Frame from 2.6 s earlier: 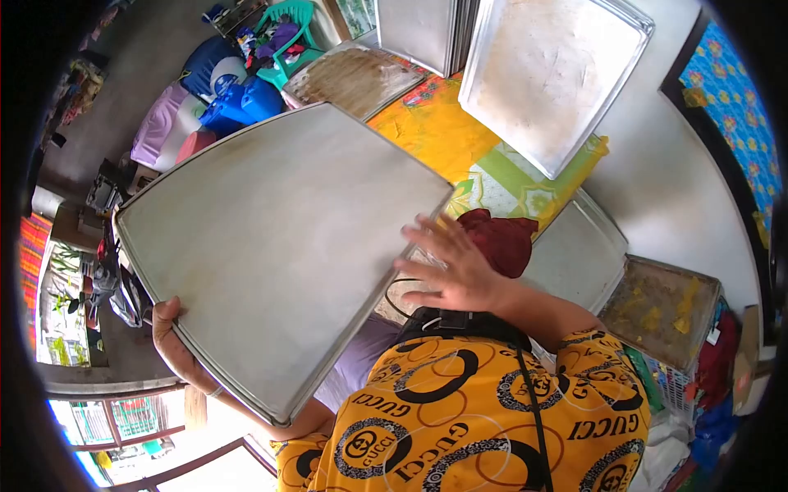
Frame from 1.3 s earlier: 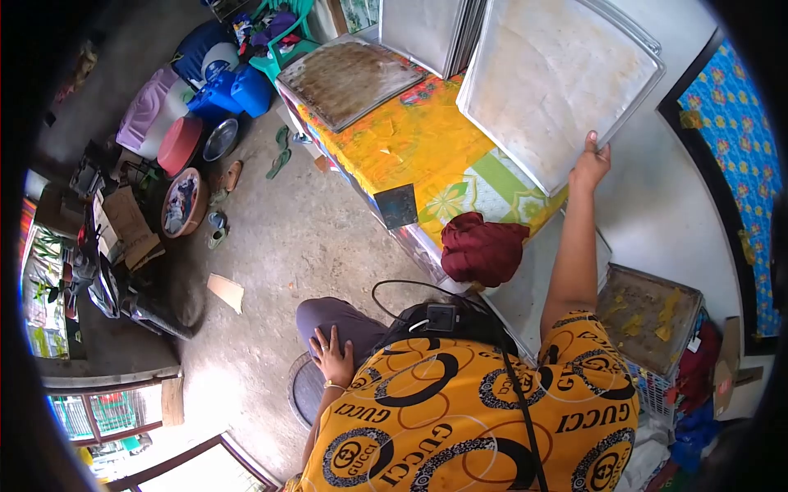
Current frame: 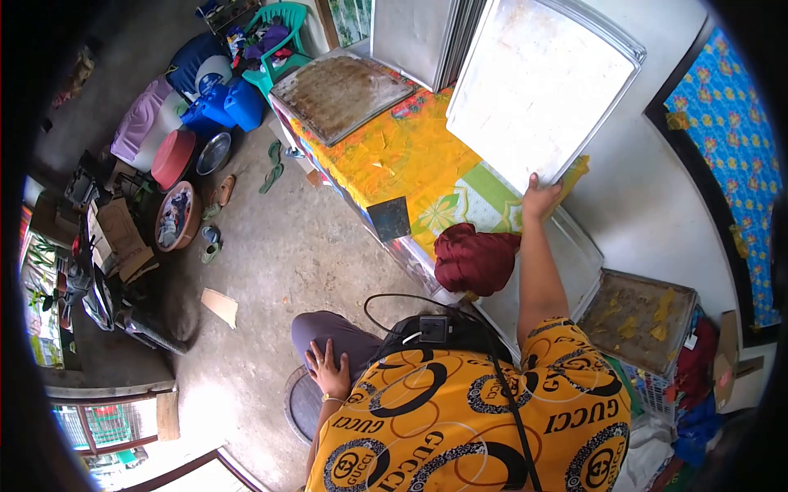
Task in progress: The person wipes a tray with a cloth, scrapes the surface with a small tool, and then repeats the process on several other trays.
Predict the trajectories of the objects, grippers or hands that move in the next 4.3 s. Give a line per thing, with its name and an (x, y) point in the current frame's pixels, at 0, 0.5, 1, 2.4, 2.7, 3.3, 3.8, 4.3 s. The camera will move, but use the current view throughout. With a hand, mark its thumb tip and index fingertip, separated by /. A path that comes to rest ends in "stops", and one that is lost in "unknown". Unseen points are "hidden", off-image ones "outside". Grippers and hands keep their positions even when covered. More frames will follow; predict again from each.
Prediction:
silver metal baking tray: (542, 89) (540, 85) (538, 79) (529, 68) (532, 87) stops
right hand: (531, 173)/(563, 179) (526, 166)/(558, 179) (523, 159)/(556, 173) (486, 143)/(478, 126) (473, 169)/(468, 162) (329, 232)/(314, 234) (261, 231)/(257, 205) (262, 224)/(256, 227)

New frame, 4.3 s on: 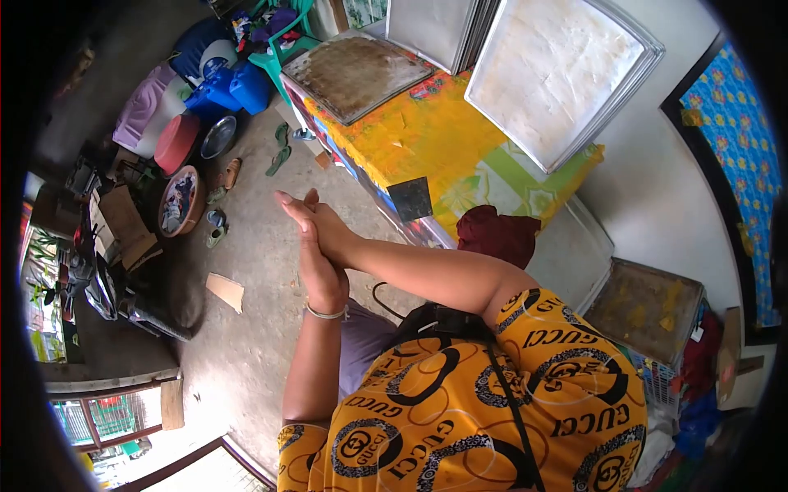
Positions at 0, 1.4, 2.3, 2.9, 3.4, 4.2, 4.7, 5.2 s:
grey metal baking tray: (570, 256) (554, 277) (615, 270) (632, 285) (667, 231) (296, 243) (222, 305) (241, 281)
black square scraper: (410, 199) (410, 199) (410, 199) (410, 199) (410, 199) (410, 199) (409, 195) (574, 194)
left hand: (304, 223)/(309, 196) (343, 320)/(329, 303) (348, 320)/(331, 305) (345, 324)/(329, 308) (411, 297)/(401, 267) (261, 320)/(270, 313) (225, 392)/(233, 377) (233, 375)/(240, 363)
right hand: (289, 197)/(278, 203) (547, 333)/(544, 345) (635, 299)/(636, 314) (674, 336)/(671, 339) (713, 382)/(718, 359) (411, 245)/(409, 247) (415, 217)/(413, 194) (582, 201)/(574, 202)

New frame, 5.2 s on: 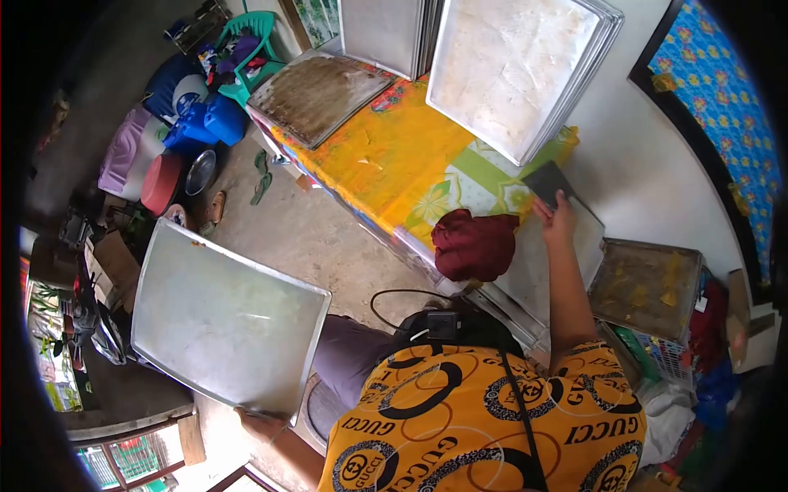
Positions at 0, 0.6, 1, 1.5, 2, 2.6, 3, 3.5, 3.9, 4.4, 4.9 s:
grey metal baking tray: (228, 317) (236, 313) (233, 323) (228, 334) (214, 331) (216, 327) (228, 308) (244, 280) (344, 210) (410, 191) (415, 192)
maroon cloth: (474, 245) (474, 245) (464, 242) (450, 197) (318, 234) (343, 138) (346, 168) (500, 291) (541, 299) (548, 294) (517, 278)
left hand: (234, 407)/(240, 394) (238, 404)/(244, 391) (242, 410)/(250, 394) (239, 421)/(247, 406) (227, 417)/(234, 402) (225, 415)/(231, 399) (229, 396)/(239, 385) (231, 364)/(243, 355) (292, 287)/(308, 280) (372, 246)/(383, 243) (355, 316)/(338, 295)
right hand: (557, 189)/(550, 191) (547, 177)/(539, 180) (463, 260)/(474, 220) (439, 206)/(451, 169) (317, 232)/(310, 215) (338, 149)/(339, 141) (342, 171)/(338, 155) (510, 315)/(507, 292) (546, 310)/(550, 287) (553, 289)/(562, 274) (533, 249)/(553, 238)

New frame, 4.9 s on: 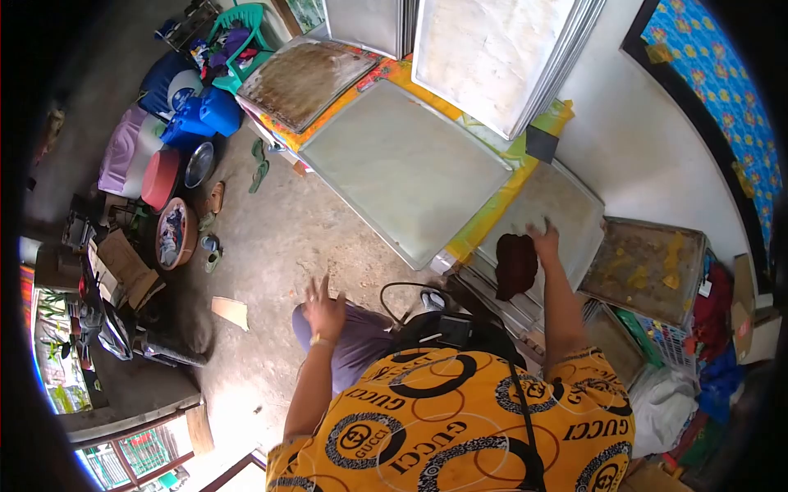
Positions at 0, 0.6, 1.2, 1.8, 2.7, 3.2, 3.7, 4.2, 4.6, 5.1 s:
black square scraper: (540, 144) (577, 147) (433, 256) (434, 257) (391, 219) (380, 202) (382, 212) (364, 193) (364, 180) (424, 203)
left hand: (343, 295)/(326, 275) (358, 350)/(329, 339) (378, 276)/(380, 266) (406, 281)/(411, 264) (405, 278)/(413, 266) (405, 278)/(413, 265) (400, 279)/(407, 264) (402, 277)/(408, 262) (400, 273)/(404, 256) (408, 266)/(382, 233)
right hand: (526, 226)/(547, 214) (582, 147)/(588, 151) (454, 269)/(431, 270) (452, 272)/(432, 265) (405, 230)/(386, 224) (394, 212)/(376, 208) (387, 225)/(374, 215) (369, 202)/(355, 197) (374, 195)/(361, 189) (437, 215)/(418, 210)

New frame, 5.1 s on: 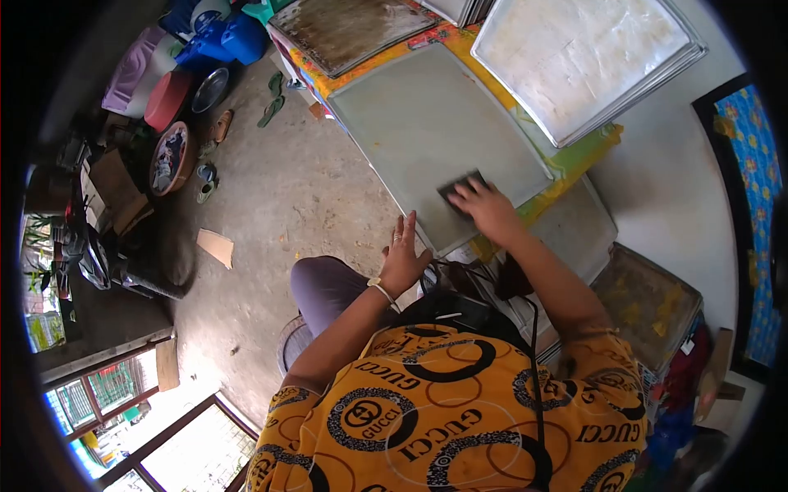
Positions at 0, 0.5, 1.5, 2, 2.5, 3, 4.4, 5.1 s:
grey metal baking tray: (438, 141) (435, 139) (434, 139) (434, 141) (430, 143) (433, 142) (424, 150) (421, 149)
black square scraper: (463, 192) (476, 205) (431, 156) (409, 147) (377, 123) (480, 202) (480, 203) (439, 121)
left hand: (431, 254)/(410, 213) (439, 259)/(434, 216) (438, 257)/(432, 215) (437, 262)/(431, 217) (437, 263)/(430, 220) (442, 260)/(450, 219) stops
right hand: (473, 208)/(454, 197) (490, 223)/(469, 211) (442, 168)/(423, 161) (420, 159)/(400, 151) (384, 134)/(368, 130) (499, 219)/(472, 199) (487, 215)/(471, 205) (438, 124)/(432, 122)

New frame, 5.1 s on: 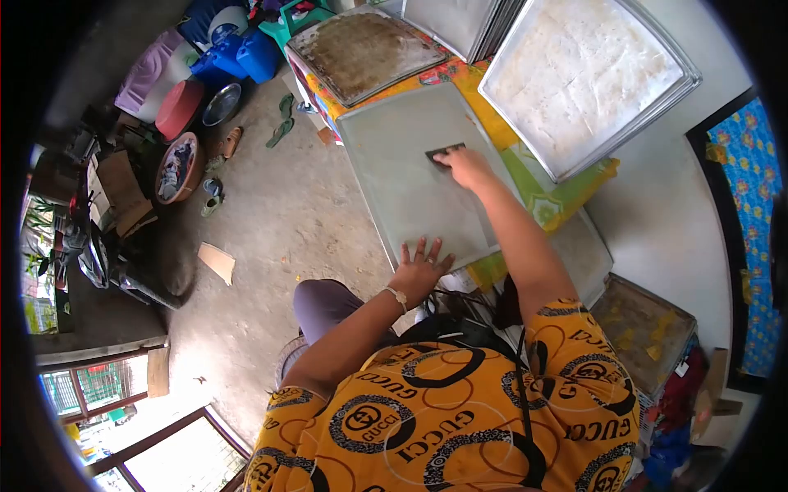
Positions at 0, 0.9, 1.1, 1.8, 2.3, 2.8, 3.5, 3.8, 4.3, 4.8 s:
black square scraper: (446, 156) (474, 227) (505, 247) (510, 237) (491, 196) (468, 156) (464, 150) (457, 137) (449, 130) (455, 134)
right hand: (445, 159)/(439, 156) (483, 238)/(465, 228) (515, 265)/(498, 253) (521, 256)/(503, 241) (506, 211)/(484, 198) (481, 167)/(460, 157) (477, 160)/(455, 151) (471, 147)/(450, 140) (461, 137)/(441, 131) (471, 143)/(449, 135)

